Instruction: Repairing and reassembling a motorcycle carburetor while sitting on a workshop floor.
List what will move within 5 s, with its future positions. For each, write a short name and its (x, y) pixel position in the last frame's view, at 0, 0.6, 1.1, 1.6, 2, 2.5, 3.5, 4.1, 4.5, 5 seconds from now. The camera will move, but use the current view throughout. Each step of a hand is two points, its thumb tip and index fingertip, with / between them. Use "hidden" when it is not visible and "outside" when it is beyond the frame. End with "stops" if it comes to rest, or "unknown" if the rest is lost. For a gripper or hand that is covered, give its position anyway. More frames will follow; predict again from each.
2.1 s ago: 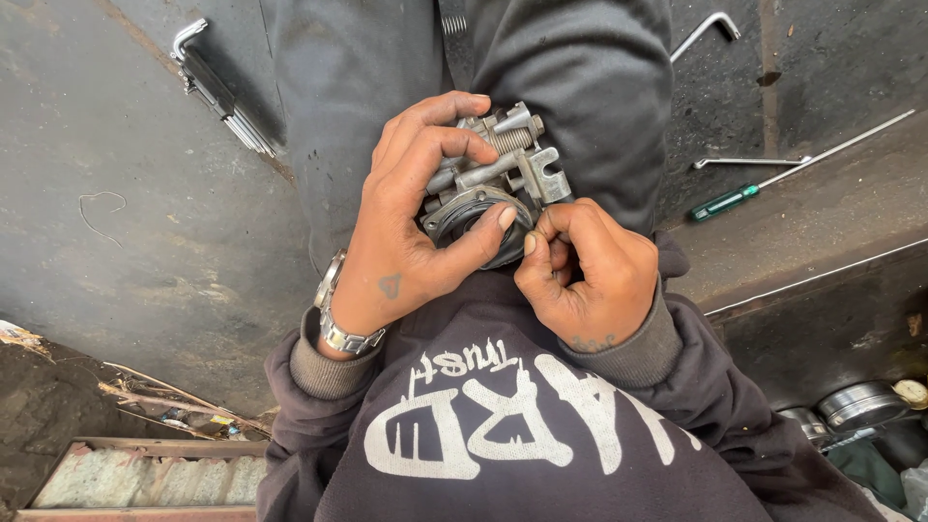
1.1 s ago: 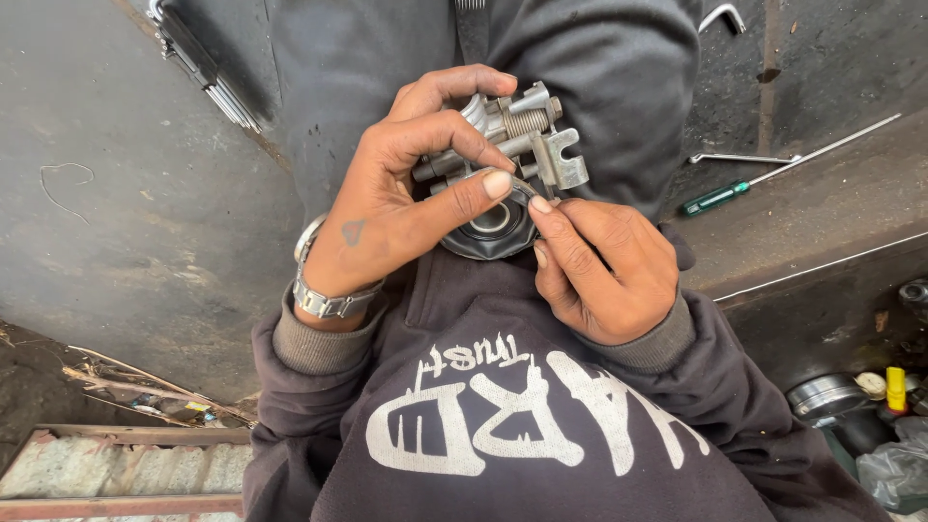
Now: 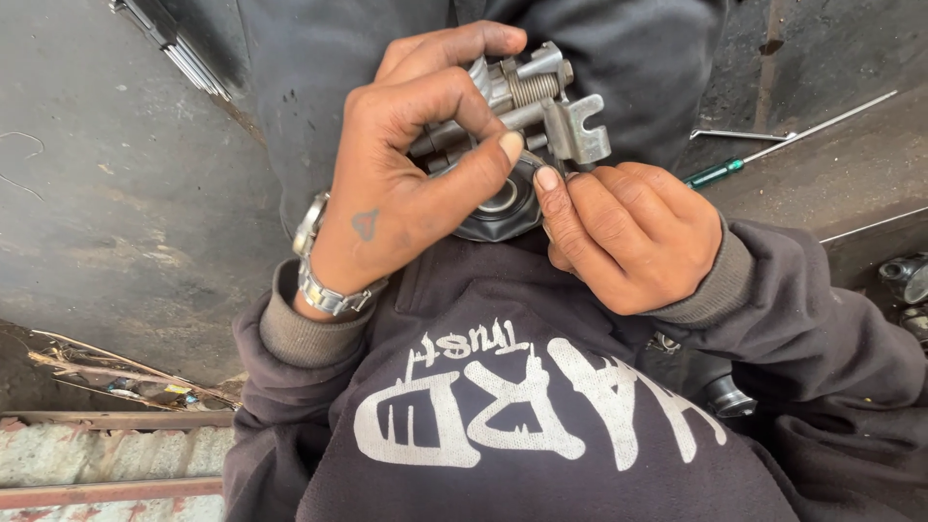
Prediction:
metal carburetor with black rubber diaphragm: (505, 138) (502, 135) (498, 129) (494, 131) (484, 133) (489, 132) (486, 133) (488, 135) (488, 135) (495, 133)
left hand: (507, 149)/(488, 160) (506, 139)/(496, 139) (537, 158)/(483, 143) (488, 222)/(465, 120) (466, 219)/(437, 128) (440, 203)/(413, 170) (441, 187)/(421, 185) (450, 195)/(430, 194) (450, 192)/(429, 193) (451, 179)/(425, 190)
right hand: (558, 205)/(545, 166) (550, 217)/(553, 182) (548, 239)/(549, 204) (549, 226)/(541, 200) (534, 225)/(528, 194) (531, 211)/(518, 199) (527, 217)/(507, 195) (528, 203)/(514, 188) (512, 210)/(497, 197) (583, 171)/(581, 158)

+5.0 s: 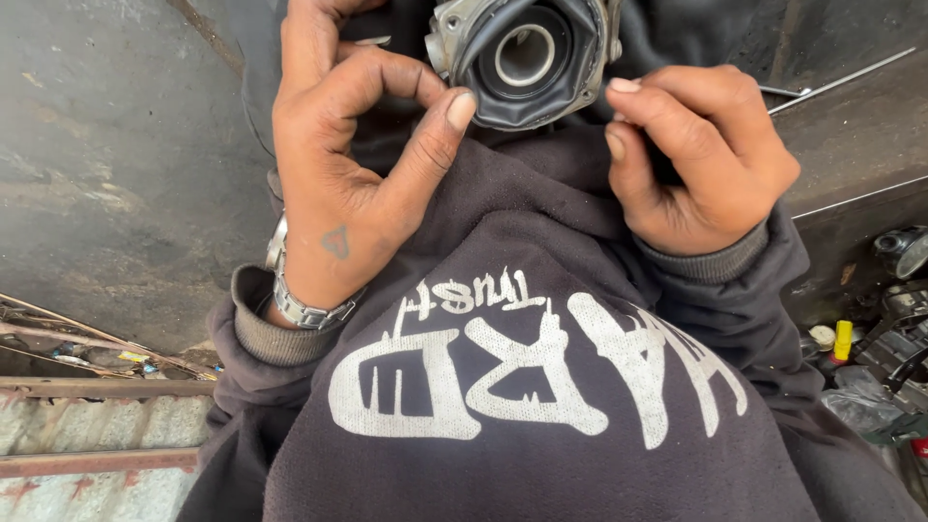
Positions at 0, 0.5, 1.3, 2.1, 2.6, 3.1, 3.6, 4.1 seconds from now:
metal carburetor with black rubber diaphragm: (525, 49) (534, 57) (502, 65) (527, 70) (548, 64) (558, 78) (566, 74) (559, 77)
left hand: (466, 106)/(432, 119) (481, 90)/(448, 110) (487, 128)/(393, 9) (518, 119)/(401, 12) (555, 123)/(437, 32) (580, 133)/(485, 85) (553, 136)/(495, 79) (541, 125)/(486, 72)
right hand: (616, 112)/(622, 93) (587, 101)/(615, 79) (625, 82)/(611, 65) (618, 107)/(581, 112) (556, 134)/(564, 135) (568, 167)/(584, 156) (569, 156)/(584, 149) (539, 154)/(556, 143)

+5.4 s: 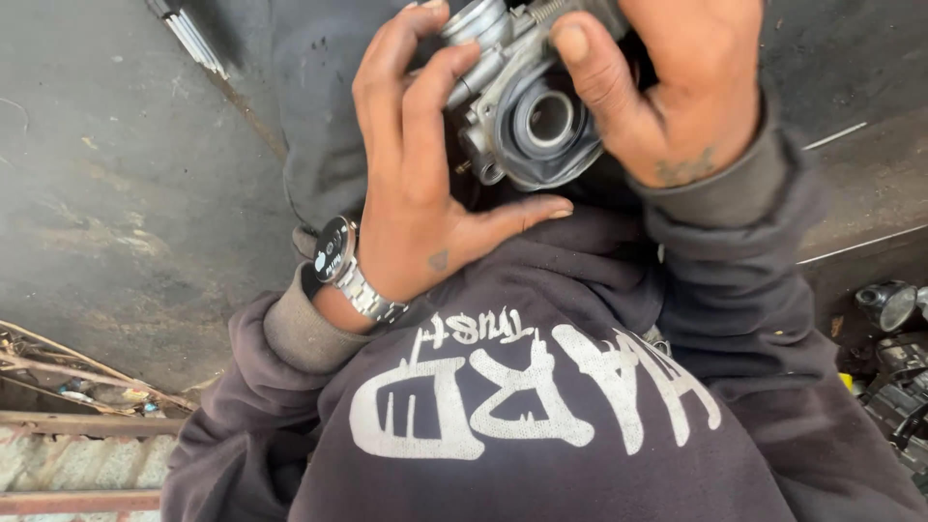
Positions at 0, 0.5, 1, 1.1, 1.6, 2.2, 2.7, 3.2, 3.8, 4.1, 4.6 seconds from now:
metal carburetor with black rubber diaphragm: (529, 96) (536, 96) (523, 87) (524, 110) (505, 100) (505, 99) (504, 93) stops
left hand: (562, 201)/(465, 51) (456, 184)/(508, 23) (435, 116)/(468, 55) (433, 122)/(483, 71) (456, 185)/(460, 74) (459, 169)/(467, 68) (493, 188)/(473, 53) (519, 174)/(476, 55) stops

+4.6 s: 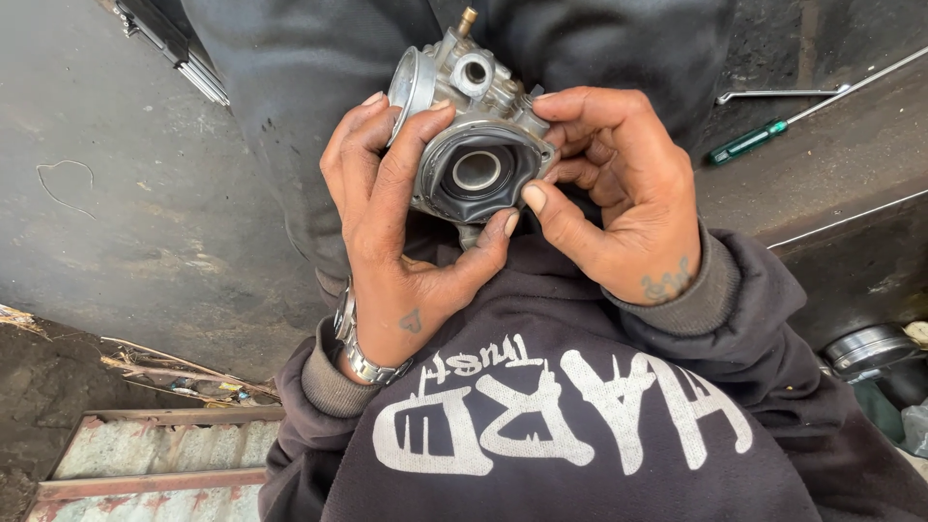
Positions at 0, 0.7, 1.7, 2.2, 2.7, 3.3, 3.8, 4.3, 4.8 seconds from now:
metal carburetor with black rubber diaphragm: (473, 144) (469, 146) (482, 110) (488, 111) (482, 101) (482, 103) (472, 96) stops
left hand: (507, 218)/(440, 128) (506, 222)/(439, 120) (479, 192)/(495, 133) (480, 196)/(495, 136) (476, 179)/(475, 124) (454, 180)/(451, 117) (459, 194)/(470, 137) (462, 170)/(455, 116) (467, 150)/(453, 114)
right hand: (533, 192)/(553, 116) (538, 161)/(547, 121) (535, 176)/(551, 132) (541, 181)/(561, 142) (525, 174)/(557, 142) (511, 173)/(566, 138) (497, 151)/(512, 127) (477, 156)/(509, 130) (509, 147)/(522, 122)

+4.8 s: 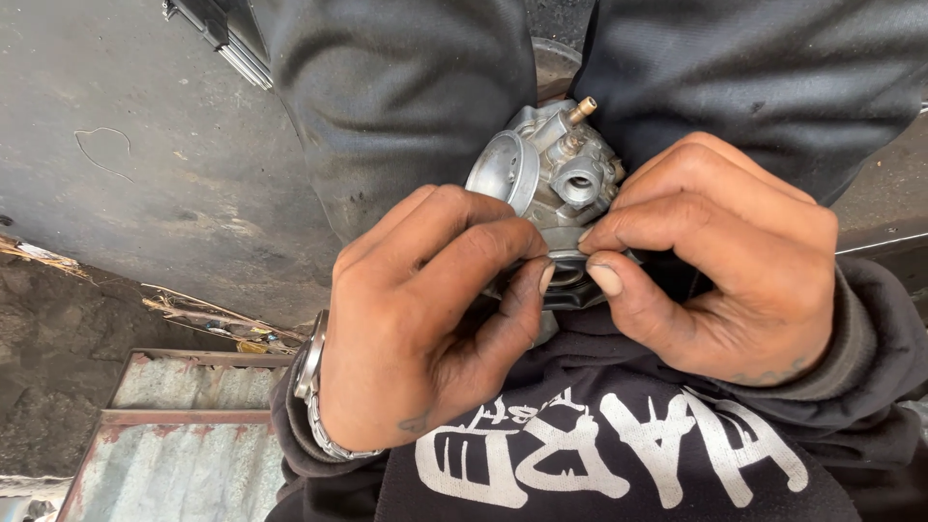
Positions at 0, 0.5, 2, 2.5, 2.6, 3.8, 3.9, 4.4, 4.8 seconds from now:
metal carburetor with black rubber diaphragm: (551, 199) (546, 207) (480, 187) (475, 186) (473, 184) (483, 191) (489, 189) (492, 191) (509, 201)
left hand: (541, 268)/(534, 243) (500, 258)/(505, 234) (469, 269)/(438, 250) (460, 252)/(422, 249) (456, 254)/(417, 249) (458, 253)/(431, 242) (462, 252)/(435, 242) (481, 247)/(462, 229) (461, 292)/(445, 242)
right hand: (586, 258)/(603, 231) (554, 268)/(582, 235) (478, 245)/(472, 218) (466, 239)/(472, 217) (465, 237)/(469, 215) (495, 227)/(480, 204) (502, 224)/(481, 200) (519, 237)/(504, 206) (539, 209)/(533, 180)

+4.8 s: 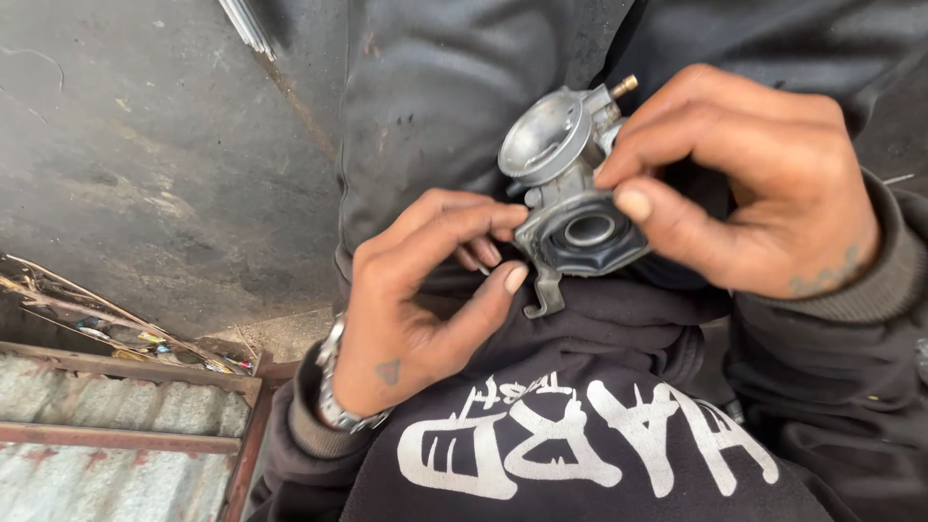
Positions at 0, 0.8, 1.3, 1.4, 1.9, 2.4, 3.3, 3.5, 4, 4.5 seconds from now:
metal carburetor with black rubber diaphragm: (576, 186) (556, 189) (561, 191) (560, 191) (579, 203) (613, 223) (612, 196) (631, 220) (617, 232) (610, 242)
left hand: (517, 265)/(520, 209) (503, 243)/(502, 216) (520, 262)/(512, 203) (521, 260)/(510, 204) (526, 264)/(521, 204) (534, 235)/(536, 183) (575, 265)/(577, 229) (581, 293)/(576, 217) (562, 287)/(540, 164) (611, 323)/(573, 137)
right hand: (621, 190)/(618, 164) (628, 154)/(620, 142) (630, 144)/(614, 132) (626, 142)/(609, 132) (706, 167)/(689, 149) (742, 228)/(742, 208) (723, 93)/(714, 83) (714, 61)/(714, 50) outside outside

